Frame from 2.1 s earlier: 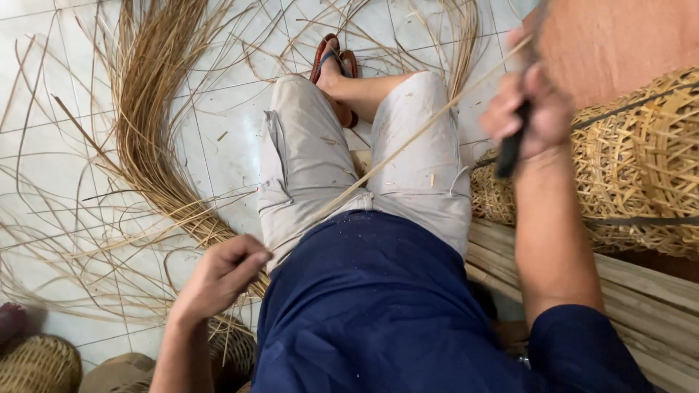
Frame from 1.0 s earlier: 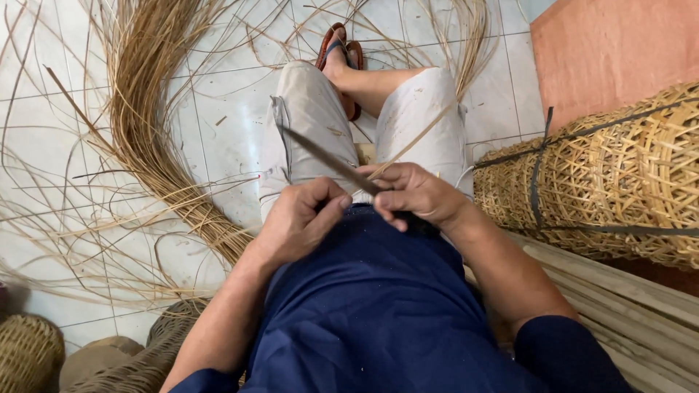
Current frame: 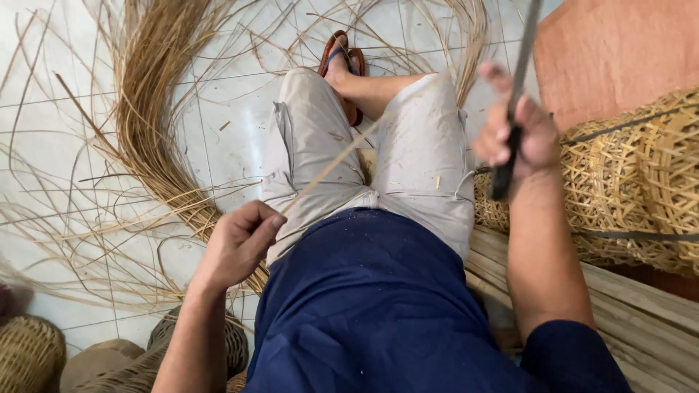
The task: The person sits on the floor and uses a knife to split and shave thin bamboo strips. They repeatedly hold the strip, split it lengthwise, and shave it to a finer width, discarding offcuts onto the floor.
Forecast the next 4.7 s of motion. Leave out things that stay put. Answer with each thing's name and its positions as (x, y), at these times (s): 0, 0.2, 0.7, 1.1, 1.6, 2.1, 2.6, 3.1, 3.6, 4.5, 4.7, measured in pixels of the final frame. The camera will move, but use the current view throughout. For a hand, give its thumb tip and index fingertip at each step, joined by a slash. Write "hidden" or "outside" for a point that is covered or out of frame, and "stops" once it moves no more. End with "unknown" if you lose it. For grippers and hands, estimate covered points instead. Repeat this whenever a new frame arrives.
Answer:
black-handled knife: (518, 93) (364, 183) (444, 114) (435, 123) (484, 106) (437, 122) (382, 191) (382, 196) (386, 193) (379, 190) (379, 201)
thin bamboo strip: (355, 144) (385, 152) (387, 153) (388, 160) (367, 147) (401, 148) (389, 166) (386, 155) (388, 157) (398, 173) (350, 130)
left hand: (282, 221)/(284, 232) (340, 196)/(338, 197) (314, 205)/(316, 211) (312, 209)/(311, 216) (251, 185)/(240, 196) (361, 178)/(362, 176) (359, 187)/(369, 182) (357, 177)/(364, 172) (360, 179)/(363, 176) (369, 197)/(371, 197) (320, 165)/(323, 163)
right hand: (512, 108)/(476, 73) (385, 204)/(360, 173) (443, 141)/(414, 110) (440, 160)/(410, 127) (489, 120)/(464, 91) (437, 144)/(417, 111) (400, 202)/(374, 181) (399, 208)/(371, 192) (405, 212)/(375, 197) (393, 205)/(362, 176) (402, 218)/(373, 194)

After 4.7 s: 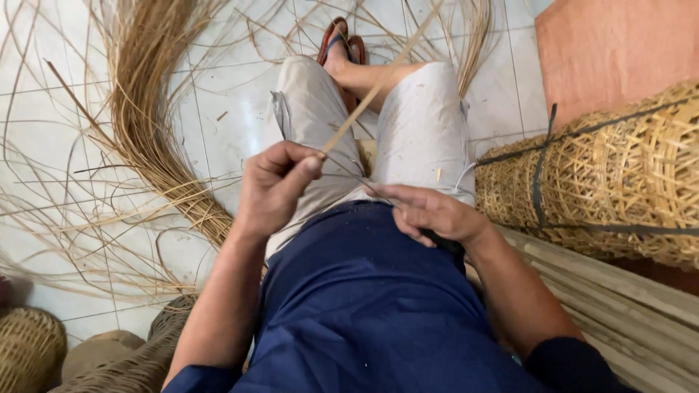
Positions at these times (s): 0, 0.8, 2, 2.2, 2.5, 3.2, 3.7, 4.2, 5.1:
black-handled knife: (379, 195) (366, 184) stops
thin bamboo strip: (349, 122) (350, 174) (371, 177) (373, 149) (376, 145) (367, 151) (353, 137) (358, 145) (367, 181)
left hand: (319, 159)/(323, 157) (335, 179)/(333, 174) (372, 198)/(370, 164) (371, 191)/(373, 163) (365, 186)/(375, 167) (357, 181)/(368, 181) (357, 179)/(357, 177) (356, 176)/(358, 180) (361, 189)/(365, 176)
right hand: (403, 213)/(373, 188) (364, 201)/(359, 176) (376, 189)/(378, 189) (371, 192)/(370, 189) (371, 193)/(368, 191) (367, 200)/(361, 202) (367, 181)/(348, 177) (367, 185)/(356, 185) (374, 188)/(374, 185)

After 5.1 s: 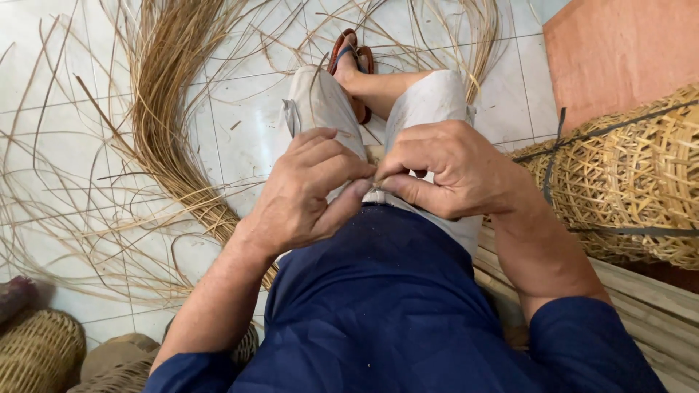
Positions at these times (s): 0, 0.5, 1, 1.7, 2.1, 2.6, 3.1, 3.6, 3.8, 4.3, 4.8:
thin bamboo strip: (374, 177) (379, 163) (374, 171) (382, 195) (386, 198) (371, 179) (376, 185) (384, 203) (387, 200) (338, 171) (358, 195)
left hand: (367, 184)/(371, 173) (372, 173)/(373, 171) (374, 195)/(371, 192) (380, 212)/(382, 211) (384, 210)/(385, 208) (365, 205)/(362, 210) (373, 203)/(371, 205) (367, 213)/(375, 216) (357, 208)/(363, 209) (303, 195)/(307, 194) (367, 194)/(349, 190)
right hand: (380, 184)/(380, 181) (377, 166)/(393, 162) (381, 183)/(396, 187) (389, 199)/(403, 209) (385, 199)/(402, 204) (380, 191)/(394, 202) (385, 188)/(399, 204) (397, 207)/(401, 215) (417, 203)/(413, 212) (640, 93)/(611, 117) (375, 193)/(368, 194)

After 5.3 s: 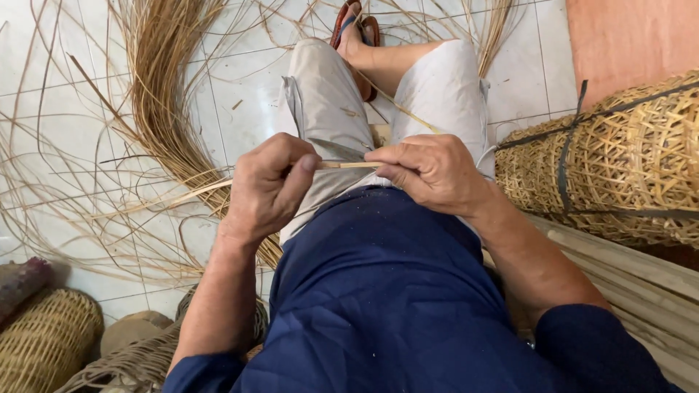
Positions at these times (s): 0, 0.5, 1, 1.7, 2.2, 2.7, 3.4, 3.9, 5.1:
thin bamboo strip: (352, 165) (335, 139) (321, 137) (330, 153) (327, 164) (344, 174) (340, 178) (344, 187) (345, 188)
left hand: (314, 154)/(316, 168) (340, 144)/(314, 143) (277, 95)/(307, 121) (306, 138)/(314, 151) (289, 143)/(294, 145) (375, 201)/(337, 143) (329, 175)/(329, 171) (322, 196)/(308, 208) (314, 236)/(302, 199)
right hand: (377, 164)/(363, 153) (341, 147)/(339, 142) (335, 139)/(336, 141) (344, 152)/(347, 153) (349, 165)/(344, 157) (329, 181)/(348, 175) (348, 170)/(367, 173) (363, 175)/(380, 182) (357, 185)/(359, 193)

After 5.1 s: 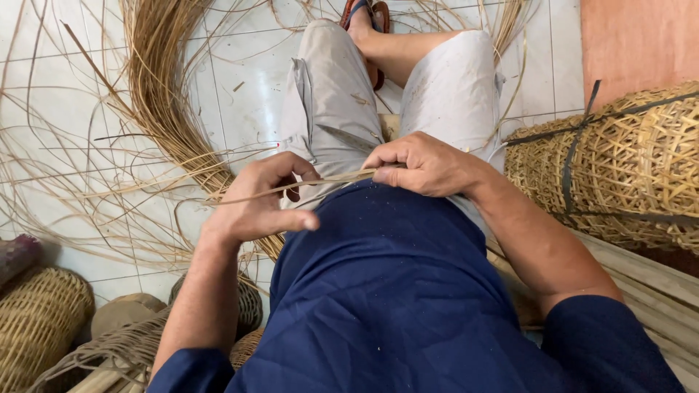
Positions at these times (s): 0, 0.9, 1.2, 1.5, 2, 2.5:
thin bamboo strip: (355, 176) (350, 194) (352, 190) (357, 186) stops
left hand: (321, 224)/(309, 186) (312, 199)/(298, 217) (289, 193)/(281, 218) (342, 201)/(339, 171) (293, 162)/(320, 161) (297, 168)/(311, 162)
right hand: (367, 173)/(368, 182) (372, 189)/(368, 198) (395, 184)/(388, 192) (382, 181)/(377, 190) stops

